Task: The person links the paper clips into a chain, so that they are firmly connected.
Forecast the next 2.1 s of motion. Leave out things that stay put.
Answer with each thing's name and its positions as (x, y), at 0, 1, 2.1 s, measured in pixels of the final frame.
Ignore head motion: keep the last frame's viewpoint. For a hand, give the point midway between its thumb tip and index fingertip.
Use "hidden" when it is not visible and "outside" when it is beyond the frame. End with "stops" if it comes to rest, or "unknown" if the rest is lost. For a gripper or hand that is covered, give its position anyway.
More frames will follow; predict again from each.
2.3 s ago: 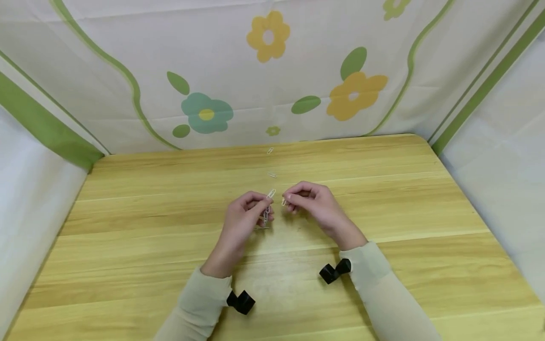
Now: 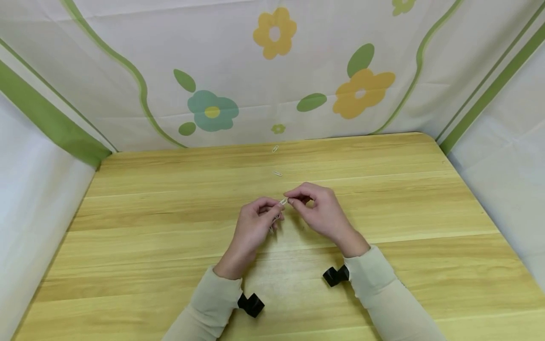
white paper clip chain: (278, 214) (284, 215) (260, 214)
white paper clip: (285, 201) (289, 203) (261, 192)
left hand: (283, 207) (287, 209) (262, 198)
right hand: (287, 200) (292, 200) (278, 177)

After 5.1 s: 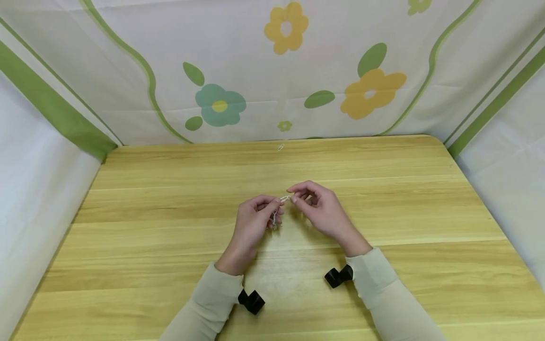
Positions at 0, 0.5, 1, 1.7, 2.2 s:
white paper clip chain: (275, 215) (279, 217) (285, 219) (253, 219) (204, 211)
white paper clip: (290, 196) (292, 201) (291, 204) (239, 190) (178, 184)
left hand: (281, 203) (282, 207) (292, 209) (238, 195) (177, 188)
right hand: (290, 196) (296, 196) (295, 197) (289, 154) (281, 149)

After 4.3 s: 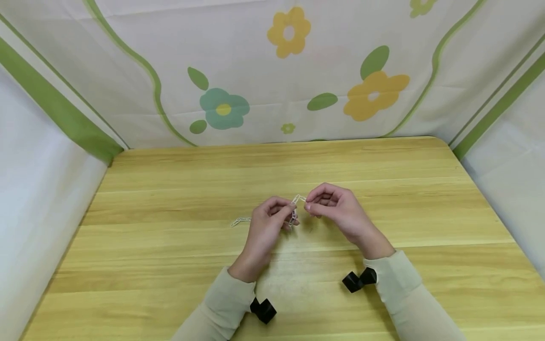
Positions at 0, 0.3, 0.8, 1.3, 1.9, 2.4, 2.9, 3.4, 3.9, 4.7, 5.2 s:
white paper clip chain: (290, 220) (291, 220) (293, 221) (293, 222) (294, 223) (291, 221) (287, 221) (293, 226) (277, 220) (280, 209) (268, 208)
white paper clip: (302, 199) (306, 204) (305, 208) (309, 202) (308, 201) (304, 200) (309, 202) (307, 209) (339, 184) (245, 189) (224, 190)
left hand: (295, 206) (296, 207) (297, 209) (299, 210) (302, 212) (298, 208) (299, 209) (308, 212) (342, 188) (248, 193) (223, 194)
right hand: (308, 205) (311, 209) (310, 207) (312, 203) (310, 200) (306, 201) (314, 198) (312, 202) (370, 183) (355, 202) (319, 215)

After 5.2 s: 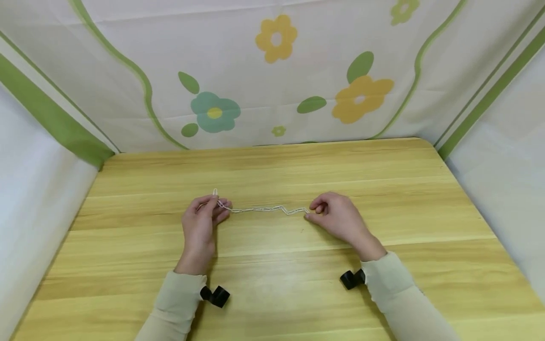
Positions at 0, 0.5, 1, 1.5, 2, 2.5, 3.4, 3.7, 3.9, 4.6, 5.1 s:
white paper clip chain: (260, 209) (256, 208) (259, 205) (280, 220) (290, 211) (289, 209) (287, 212) (285, 210) (283, 211) (288, 215) (287, 203)
white paper clip: (215, 192) (200, 194) (204, 180) (267, 182) (288, 191) (291, 194) (288, 198) (287, 195) (286, 196) hidden hidden
left hand: (215, 196) (200, 197) (205, 185) (266, 188) (287, 196) (290, 199) (288, 202) (287, 200) (285, 200) (278, 199) (277, 186)
right hand: (310, 215) (315, 214) (314, 201) (297, 195) (300, 188) (298, 188) (291, 195) (291, 201) (292, 204) (300, 200) (299, 187)

